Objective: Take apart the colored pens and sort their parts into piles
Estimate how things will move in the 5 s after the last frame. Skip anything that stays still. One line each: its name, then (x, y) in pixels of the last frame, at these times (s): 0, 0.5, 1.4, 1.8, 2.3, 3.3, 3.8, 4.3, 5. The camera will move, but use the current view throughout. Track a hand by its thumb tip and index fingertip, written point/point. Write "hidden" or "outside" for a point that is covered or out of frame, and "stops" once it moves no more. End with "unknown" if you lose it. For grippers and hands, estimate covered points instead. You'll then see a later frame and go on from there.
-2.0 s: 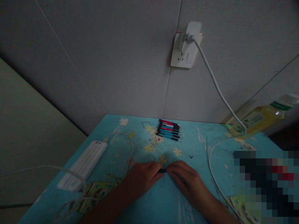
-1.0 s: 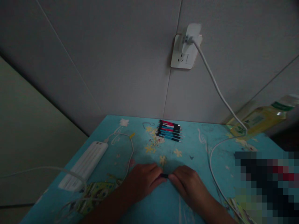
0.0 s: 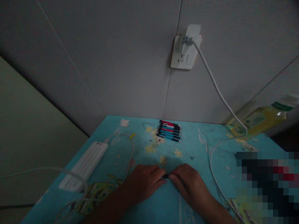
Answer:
red pen with black clip: (164, 177) (163, 174) (164, 158) (162, 158) (161, 158) (160, 150) (163, 154) stops
small silver pen tip: (192, 158) (192, 158) (192, 158) (192, 158) (192, 158) (187, 157) (184, 156) (182, 158) (183, 156)
left hand: (164, 181)/(163, 177) (162, 178)/(164, 172) (153, 154)/(153, 152) (151, 152)/(146, 147) (151, 152)/(147, 149) (148, 150)/(147, 148) (151, 151)/(149, 149) stops
right hand: (170, 178)/(170, 181) (171, 178)/(168, 175) (180, 166)/(177, 164) (176, 170)/(173, 169) (174, 172)/(172, 171) (191, 157)/(189, 158) (186, 158)/(185, 156) (184, 160)/(182, 158) (185, 159)/(182, 155)

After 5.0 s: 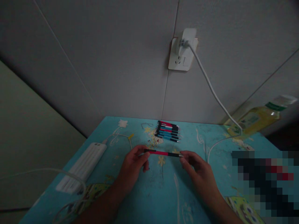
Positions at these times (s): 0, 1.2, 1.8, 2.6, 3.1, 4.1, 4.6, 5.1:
red pen with black clip: (162, 153) (169, 164) (163, 160) (165, 159) (166, 142) stops
small silver pen tip: (181, 156) (188, 157) hidden hidden hidden (178, 144) stops
left hand: (149, 153)/(148, 150) (158, 170)/(163, 166) (149, 153)/(151, 156) (144, 165)/(156, 159) (157, 169)/(164, 161) (162, 197)/(155, 197) (159, 202)/(153, 202) (159, 204)/(154, 204)
right hand: (182, 159)/(180, 155) (187, 162)/(184, 158) (181, 165)/(179, 171) (180, 161)/(176, 163) (181, 146)/(179, 148) (177, 179)/(182, 189) unknown

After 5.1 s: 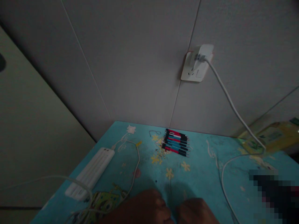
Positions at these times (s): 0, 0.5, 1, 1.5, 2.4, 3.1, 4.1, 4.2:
red pen with black clip: (174, 151) (174, 151) (174, 151) (173, 150) (176, 191) (175, 190) (170, 182) (170, 181)
small silver pen tip: (188, 156) (188, 156) (188, 156) hidden hidden hidden (183, 184) (188, 177)
left hand: outside (169, 223)/(161, 223) outside/(176, 222) outside (173, 193)/(176, 187) (173, 194)/(174, 187) (162, 185)/(168, 186) (162, 184)/(168, 184)

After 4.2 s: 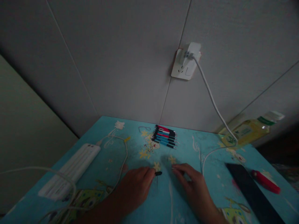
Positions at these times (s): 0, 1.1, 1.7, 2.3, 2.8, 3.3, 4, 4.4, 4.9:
red pen with black clip: (157, 174) (157, 176) (155, 174) (157, 178) (157, 180) (159, 179) (159, 179) (159, 180) (159, 177)
small silver pen tip: (173, 169) (171, 158) (178, 157) (185, 157) stops
left hand: (149, 177)/(154, 177) (152, 177)/(156, 175) (150, 177)/(154, 173) (155, 180)/(156, 178) (154, 182)/(158, 181) (155, 184)/(158, 179) (154, 183)/(157, 180) (154, 184)/(157, 183) (153, 181)/(158, 177)
right hand: (175, 172)/(172, 169) (173, 162)/(171, 159) (189, 158)/(184, 155) (177, 168)/(172, 159) (164, 180)/(162, 186) (164, 183)/(161, 179) (165, 182)/(162, 180) (163, 185)/(161, 181) (166, 181)/(161, 179)

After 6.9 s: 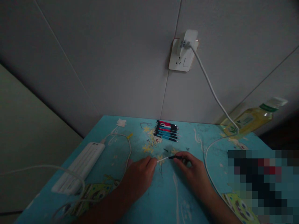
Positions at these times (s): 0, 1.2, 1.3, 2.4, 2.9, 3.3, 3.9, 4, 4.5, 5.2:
red pen with black clip: hidden hidden hidden hidden hidden hidden hidden hidden (150, 171) (162, 157)
black pen grip section: (175, 157) (173, 160) (173, 160) (175, 150) stops
white ink refill: (163, 159) (163, 161) (162, 160) (157, 153) (155, 152) (159, 154) (162, 160) (161, 160) (157, 155) (157, 155)
left hand: (153, 165)/(155, 164) (153, 166)/(155, 167) (153, 166)/(155, 166) (150, 161)/(152, 161) (150, 159)/(152, 159) (153, 161)/(156, 161) (152, 160)/(154, 160) (152, 160)/(154, 161) (150, 158)/(152, 156) (160, 163)/(162, 163)
right hand: (176, 159)/(175, 155) (172, 161)/(171, 160) (173, 162)/(171, 161) (176, 156)/(172, 153) (167, 152)/(165, 152) (160, 159)/(156, 161) (165, 152)/(165, 157) (163, 153)/(162, 157) (153, 172)/(150, 171) (165, 158)/(163, 161)

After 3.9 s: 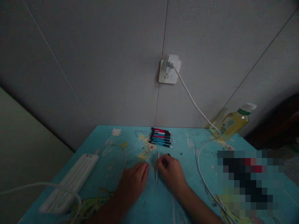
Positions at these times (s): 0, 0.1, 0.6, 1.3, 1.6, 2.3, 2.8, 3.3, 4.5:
red pen with black clip: hidden hidden (146, 179) (157, 163) (159, 163) (138, 164) (129, 165) (133, 159) (132, 160)
white ink refill: (157, 167) (157, 167) (152, 162) stops
blue pen with black grip: (160, 144) (160, 144) (160, 144) (160, 144) (160, 144) (160, 144) (159, 143) (159, 142) (159, 178)
left hand: (147, 167)/(149, 168) (147, 167)/(149, 169) (145, 165)/(148, 163) (155, 169)/(157, 170) (158, 174)/(160, 172) (123, 199)/(129, 192) (122, 185)/(131, 180) (130, 172)/(139, 170) (152, 186)/(156, 183)
right hand: (160, 158)/(160, 163) (158, 159)/(157, 163) (148, 179)/(146, 178) (159, 163)/(158, 167) (158, 166)/(158, 168) (141, 170)/(141, 168) (154, 148)/(150, 145) (164, 144)/(163, 143) (168, 181)/(164, 178)

